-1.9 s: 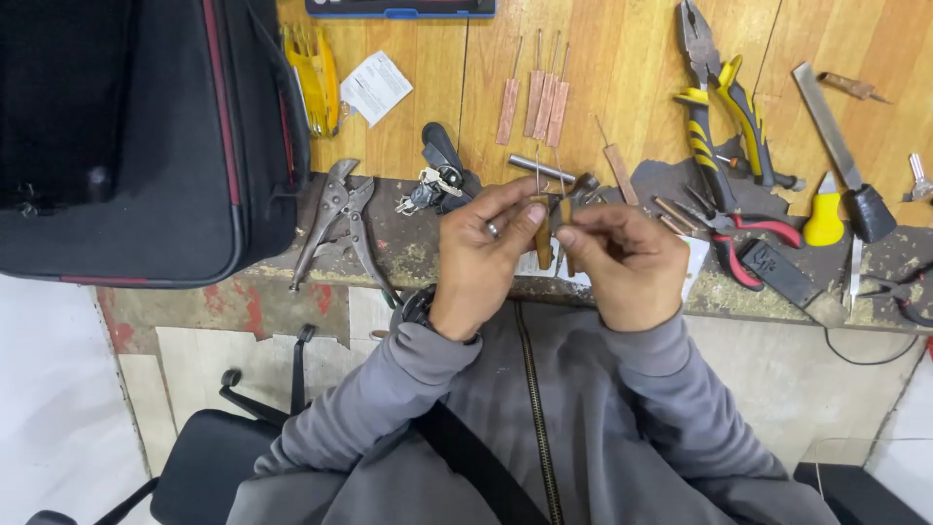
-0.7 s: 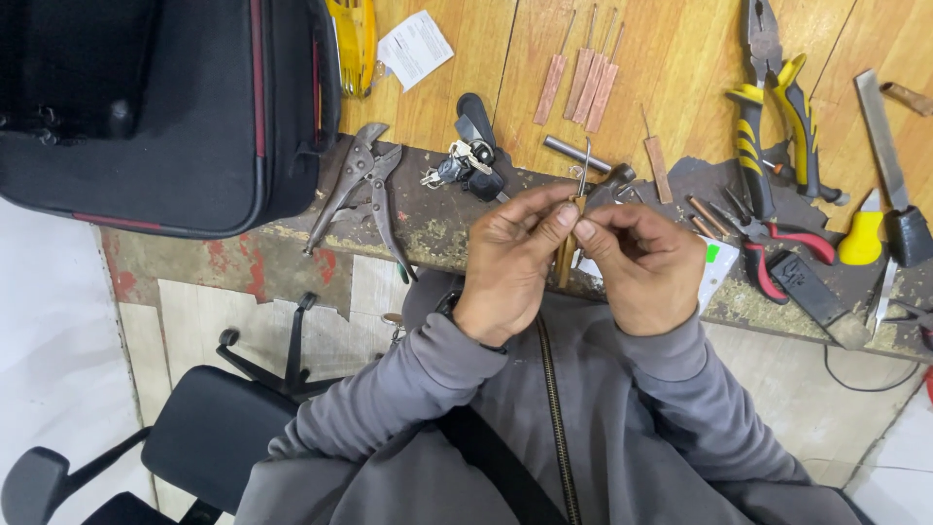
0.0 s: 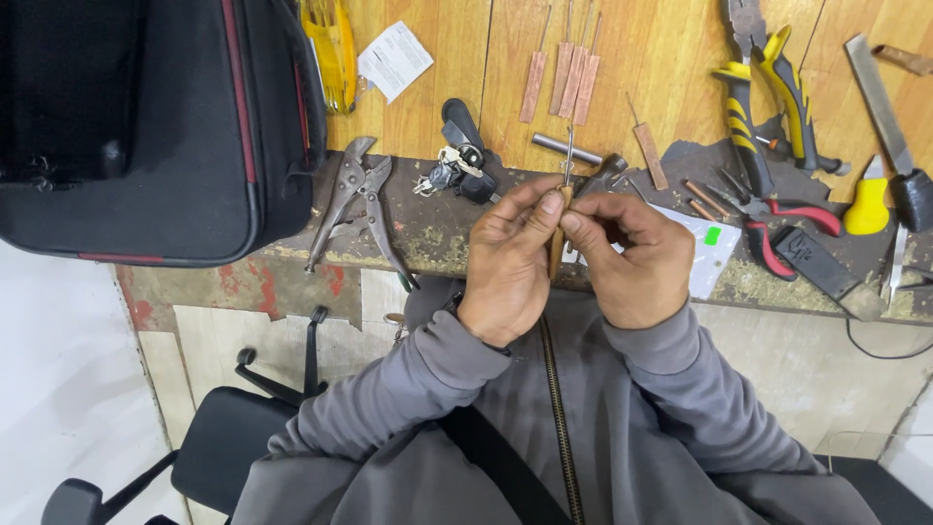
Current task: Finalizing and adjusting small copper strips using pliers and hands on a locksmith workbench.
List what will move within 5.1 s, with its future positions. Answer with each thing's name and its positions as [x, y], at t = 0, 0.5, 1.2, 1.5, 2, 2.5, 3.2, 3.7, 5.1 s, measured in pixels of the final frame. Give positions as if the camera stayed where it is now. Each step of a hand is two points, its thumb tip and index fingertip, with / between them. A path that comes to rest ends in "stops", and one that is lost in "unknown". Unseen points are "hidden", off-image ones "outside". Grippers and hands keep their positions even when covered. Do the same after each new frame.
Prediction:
brown-handled lock pick: [558, 230] [556, 231] [547, 227] [545, 229] [543, 229] [543, 228] [537, 206] [536, 226] [569, 226]
brown-handled lock pick: [567, 204] [565, 202] [556, 196] [555, 195] [552, 195] [550, 192] [546, 213] [668, 117] [683, 130]
copper-handled lock pick: [649, 153] [649, 153] [649, 153] [649, 153] [649, 153] [649, 153] [649, 153] [649, 153] [577, 225]
left hand: [556, 194]/[555, 172] [554, 196]/[553, 173] [544, 192]/[540, 173] [544, 192]/[540, 173] [541, 188]/[539, 172] [538, 188]/[537, 170] [540, 186]/[536, 167] [536, 198]/[531, 179] [564, 211]/[561, 180]
right hand: [566, 209]/[577, 205] [564, 208]/[572, 207] [556, 201]/[565, 203] [556, 203]/[565, 204] [554, 203]/[563, 205] [553, 200]/[562, 202] [537, 218]/[554, 197] [701, 122]/[699, 120] [579, 218]/[589, 212]

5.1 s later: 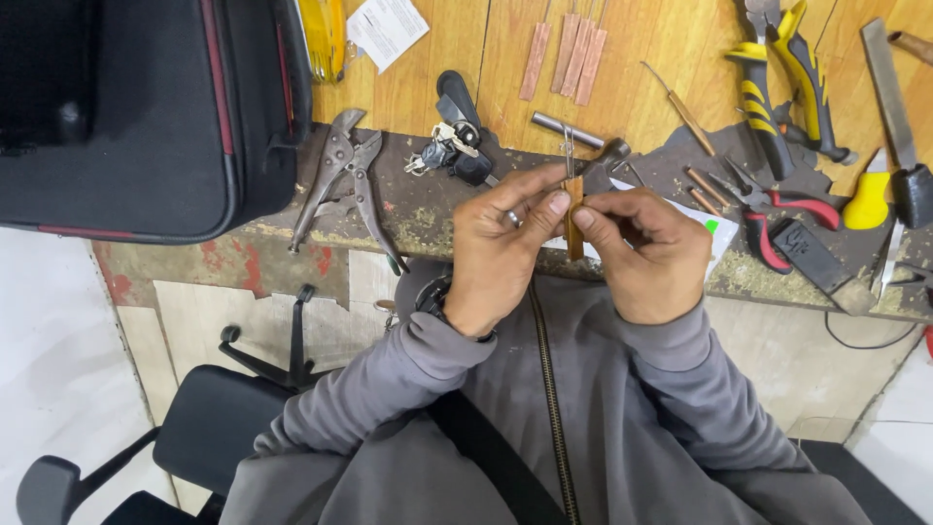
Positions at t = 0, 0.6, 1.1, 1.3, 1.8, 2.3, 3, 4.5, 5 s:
brown-handled lock pick: [570, 213] [564, 216] [564, 216] [564, 217] [540, 198] [489, 186] hidden hidden hidden
copper-handled lock pick: [577, 211] [572, 210] [573, 210] [572, 210] [612, 176] [651, 103] [644, 106] stops
copper-handled lock pick: [535, 58] [535, 58] [535, 58] [535, 58] [535, 58] [535, 58] [535, 58] [588, 160] hidden
yellow and black combination pliers: [774, 55] [774, 55] [774, 55] [774, 55] [774, 55] [774, 55] [774, 55] [728, 133] [663, 227]
left hand: [566, 197]/[564, 164] [565, 200]/[563, 166] [566, 197]/[565, 164] [566, 196]/[566, 165] [536, 167]/[541, 148] [504, 138]/[527, 98] [535, 160]/[533, 145] [581, 182]/[590, 158] [606, 226]/[586, 232]
right hand: [580, 205]/[591, 199] [573, 206]/[578, 198] [573, 206]/[580, 201] [572, 204]/[580, 201] [619, 164]/[628, 161] [661, 93]/[678, 75] [729, 119]/[749, 101] [698, 210]/[703, 178] [671, 290]/[655, 271]

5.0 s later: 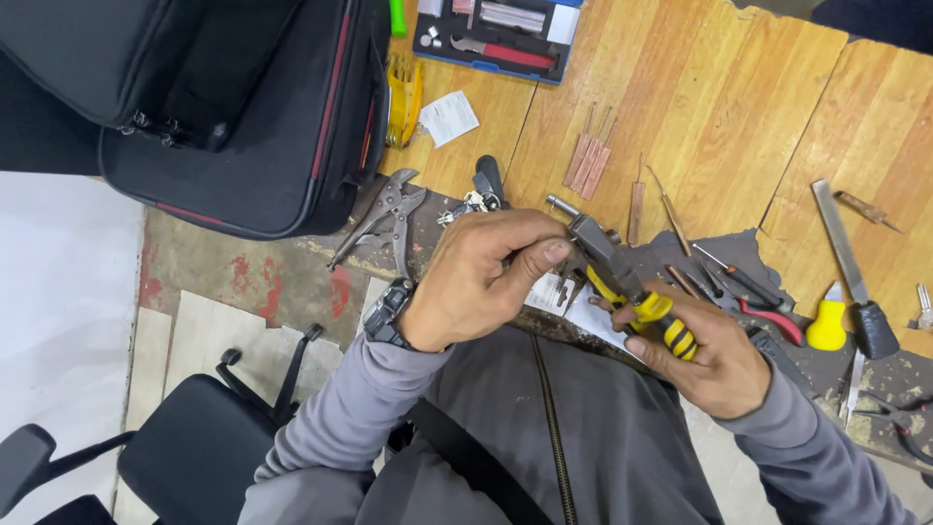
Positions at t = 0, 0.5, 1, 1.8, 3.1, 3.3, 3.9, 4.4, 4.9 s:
copper-handled lock pick: hidden hidden hidden hidden hidden hidden hidden [448, 286] [475, 284]
yellow and black combination pliers: [627, 287] [627, 312] [618, 340] [623, 321] [624, 288] [622, 281] [630, 255] [683, 206] [680, 217]
left hand: [564, 246]/[556, 259] [568, 276]/[597, 238] [573, 291]/[613, 274] [542, 276]/[583, 268] [527, 236]/[515, 288] [508, 233]/[495, 288] [452, 229]/[474, 226] [441, 258]/[446, 248] [471, 257]/[469, 247]
right hand: [630, 341]/[620, 325] [630, 357]/[624, 335] [622, 401]/[616, 395] [635, 405]/[597, 371] [641, 373]/[599, 333] [624, 357]/[617, 355] [628, 315]/[654, 252] [665, 264]/[703, 234] [489, 286]/[485, 273]

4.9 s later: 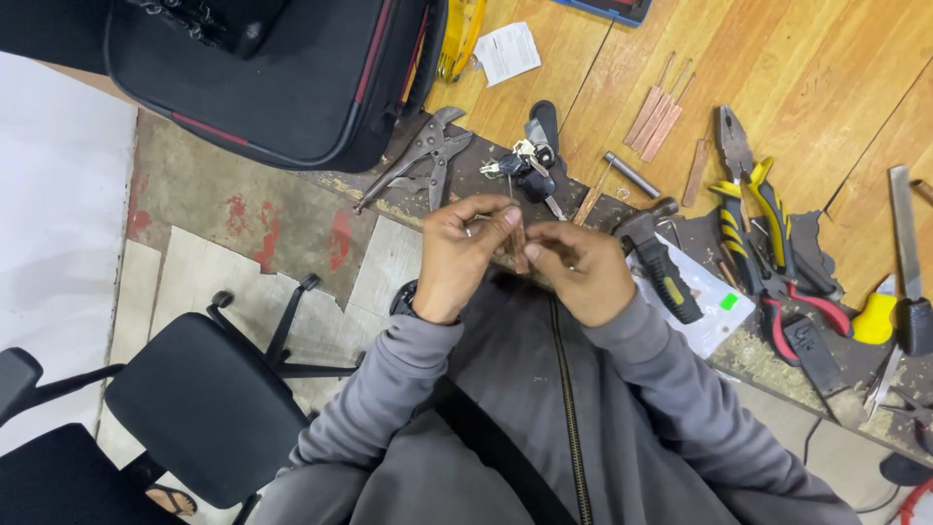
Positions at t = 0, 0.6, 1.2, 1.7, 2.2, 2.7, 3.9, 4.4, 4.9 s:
copper-handled lock pick: [518, 242] [527, 248] [517, 245] [533, 256] [618, 279] [610, 275] hidden [645, 203] [598, 198]
steel locking pliers: [426, 155] [436, 154] [421, 213] [447, 232] [586, 245] [603, 254] [647, 208] [621, 189] [576, 185]
left hand: [522, 211]/[518, 201] [434, 181]/[418, 146] [440, 227]/[461, 202] [468, 247]/[469, 201] [582, 284]/[599, 197] [581, 280]/[624, 206] [634, 275]/[659, 147] [637, 188]/[640, 219] [628, 221]/[596, 186]
right hand: [531, 246]/[528, 232] [537, 247]/[533, 244] [525, 239]/[520, 248] [542, 250]/[536, 260] [624, 282]/[626, 270] [613, 277]/[618, 266] unknown

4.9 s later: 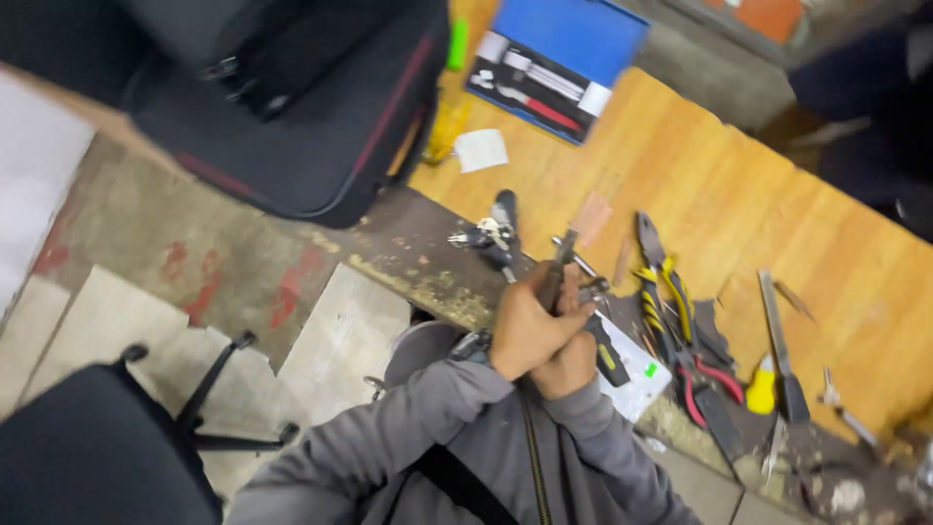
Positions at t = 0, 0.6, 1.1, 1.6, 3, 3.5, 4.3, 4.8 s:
copper-handled lock pick: [569, 287] [570, 308] [533, 328] [529, 344] [536, 332] [590, 311] [582, 307] [573, 280]
yellow and black combination pliers: [659, 277] [659, 277] [678, 297] [628, 374] [614, 357] [684, 308] stops
steel locking pliers: [557, 273] [566, 295] [541, 310] [529, 326] [534, 318] [578, 319] [577, 320] [548, 318]
left hand: [596, 308]/[572, 276] [571, 293]/[584, 317] [546, 310]/[525, 340] [537, 338]/[523, 356] [532, 321]/[527, 344] [589, 294]/[597, 322] [591, 363]/[578, 356] [528, 333]/[526, 361]
right hand: [517, 382]/[539, 360] [580, 367]/[595, 327] [662, 337]/[695, 334] [633, 439]/[620, 407] [621, 418]/[610, 399] [633, 350]/[662, 329] [577, 343]/[575, 334] [549, 375]/[549, 362]

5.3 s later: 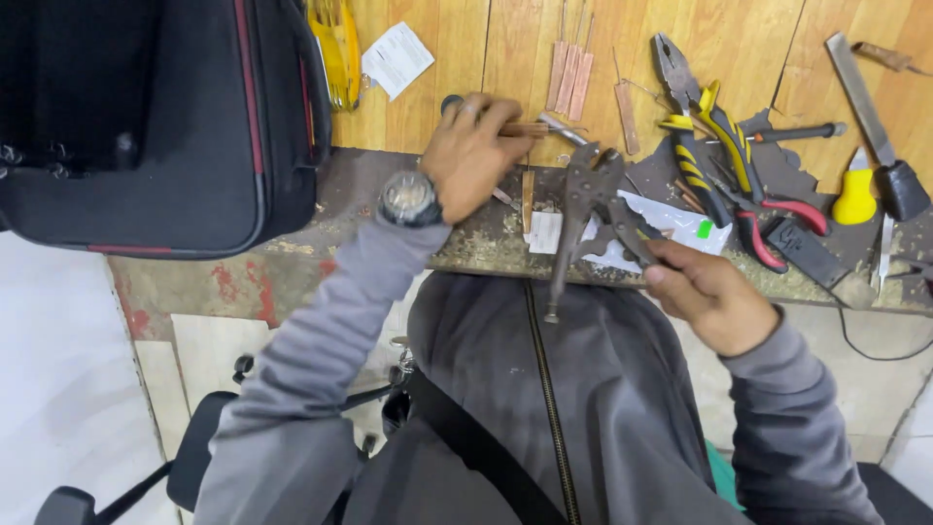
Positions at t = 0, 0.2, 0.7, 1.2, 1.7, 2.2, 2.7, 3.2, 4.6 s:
brown-handled lock pick: [528, 198] [528, 198] [528, 198] [543, 183] [592, 246] [568, 225] [524, 220] [524, 232] [532, 185]
copper-handled lock pick: [523, 130] [527, 126] [501, 176] [476, 226] [549, 242] [543, 237] [521, 226] [521, 228] hidden
steel locking pliers: [593, 204] [697, 175] [780, 127] stops
left hand: [510, 159]/[537, 123] [514, 131]/[513, 106] [472, 133]/[476, 123] [479, 230]/[480, 223] [552, 228]/[543, 206] [555, 229]/[560, 202] [529, 224]/[535, 192] [534, 234]/[531, 199] [470, 200]/[485, 187]
right hand: [654, 276]/[633, 254] [728, 261]/[718, 241] [783, 184]/[794, 175] [518, 207]/[543, 201] [560, 234]/[547, 228] [550, 242]/[545, 228] [531, 234]/[531, 226] [531, 237]/[528, 225] [611, 136]/[621, 136]

